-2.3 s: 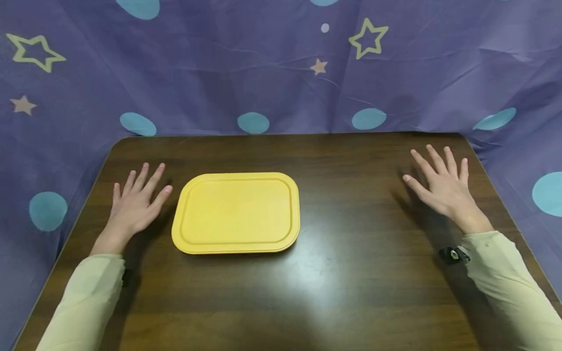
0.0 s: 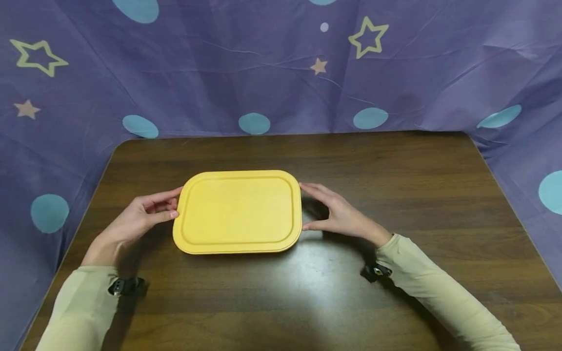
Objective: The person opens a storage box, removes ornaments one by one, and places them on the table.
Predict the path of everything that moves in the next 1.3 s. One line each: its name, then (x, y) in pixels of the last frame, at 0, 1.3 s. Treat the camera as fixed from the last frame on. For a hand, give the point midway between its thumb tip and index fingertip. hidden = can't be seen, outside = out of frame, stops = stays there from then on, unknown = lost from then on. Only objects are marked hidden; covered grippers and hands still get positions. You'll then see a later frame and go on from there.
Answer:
yellow box lid: (239, 211) (245, 174)
left hand: (175, 202) (182, 172)
right hand: (295, 206) (295, 175)

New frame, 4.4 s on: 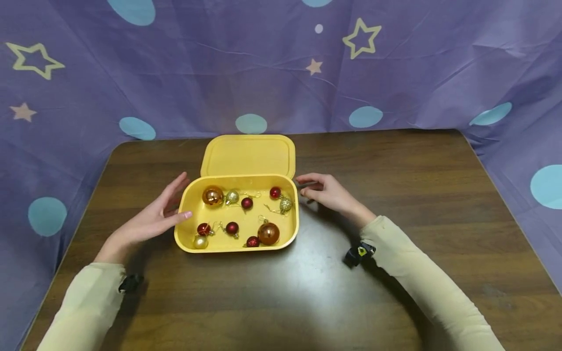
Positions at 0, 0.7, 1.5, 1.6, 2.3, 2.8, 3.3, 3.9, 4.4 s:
large amber ball ornament: (269, 233) (269, 233) (269, 233) (269, 233) (269, 233) (267, 233) (266, 225) (289, 207) (319, 194)
left hand: (182, 193) (187, 215) stops
right hand: (292, 187) (301, 202) (281, 212) (277, 214) (253, 231) (253, 239) (253, 227) (278, 204) (307, 190)

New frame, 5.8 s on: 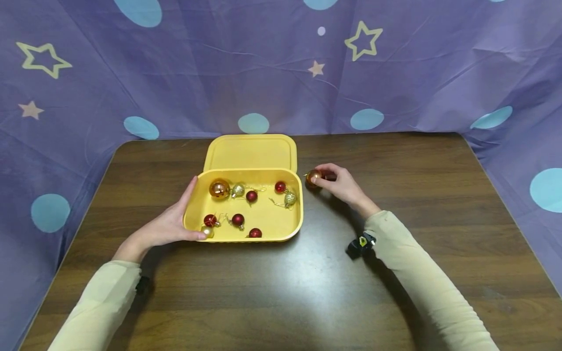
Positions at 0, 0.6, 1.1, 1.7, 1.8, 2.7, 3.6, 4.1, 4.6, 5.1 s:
small red ball ornament: (256, 233) (256, 233) (256, 233) (256, 233) (256, 233) (256, 233) (252, 229) (250, 218) (266, 197) (289, 188)
right hand: (308, 175) (313, 172) (315, 166) (288, 179) (284, 183) (248, 225) (245, 231) (244, 219) (254, 199) (278, 190)

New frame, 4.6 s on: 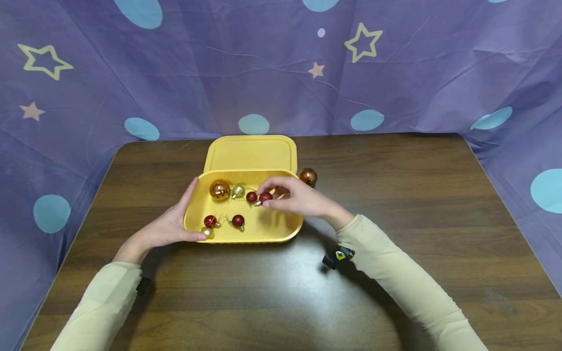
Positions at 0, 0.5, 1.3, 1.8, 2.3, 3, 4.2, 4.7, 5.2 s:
small red ball ornament: (266, 198) (289, 189) (326, 179) (326, 174) (321, 170) stops
right hand: (254, 200) (278, 191) (317, 177) (319, 174) (316, 169) (313, 170) (320, 163) (302, 167) (271, 180)

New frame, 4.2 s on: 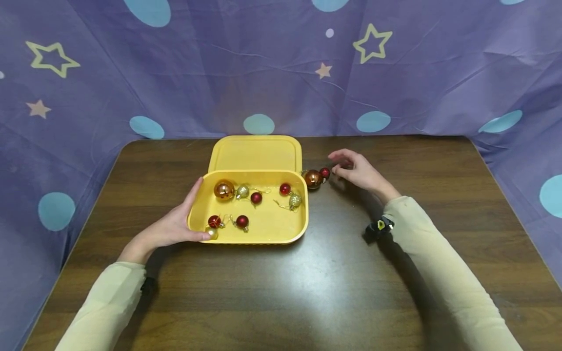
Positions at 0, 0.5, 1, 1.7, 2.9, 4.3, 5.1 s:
small textured gold ornament: (242, 192) (242, 192) (242, 192) (242, 192) (242, 192) (252, 198) (275, 188)
right hand: (325, 164) (308, 169) (276, 182) (250, 190) (237, 195) (243, 200) (267, 190)

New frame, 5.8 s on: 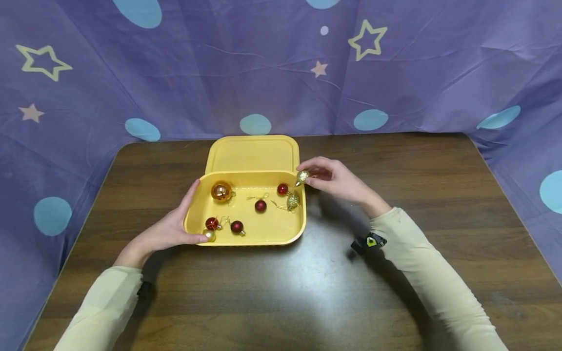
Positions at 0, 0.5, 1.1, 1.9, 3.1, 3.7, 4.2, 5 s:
small textured gold ornament: (302, 176) (326, 170) (334, 175) (333, 172) (331, 172) (332, 173) (332, 173) hidden
right hand: (296, 175) (320, 169) (328, 173) (329, 170) (328, 170) (333, 165) (326, 165) (289, 184)

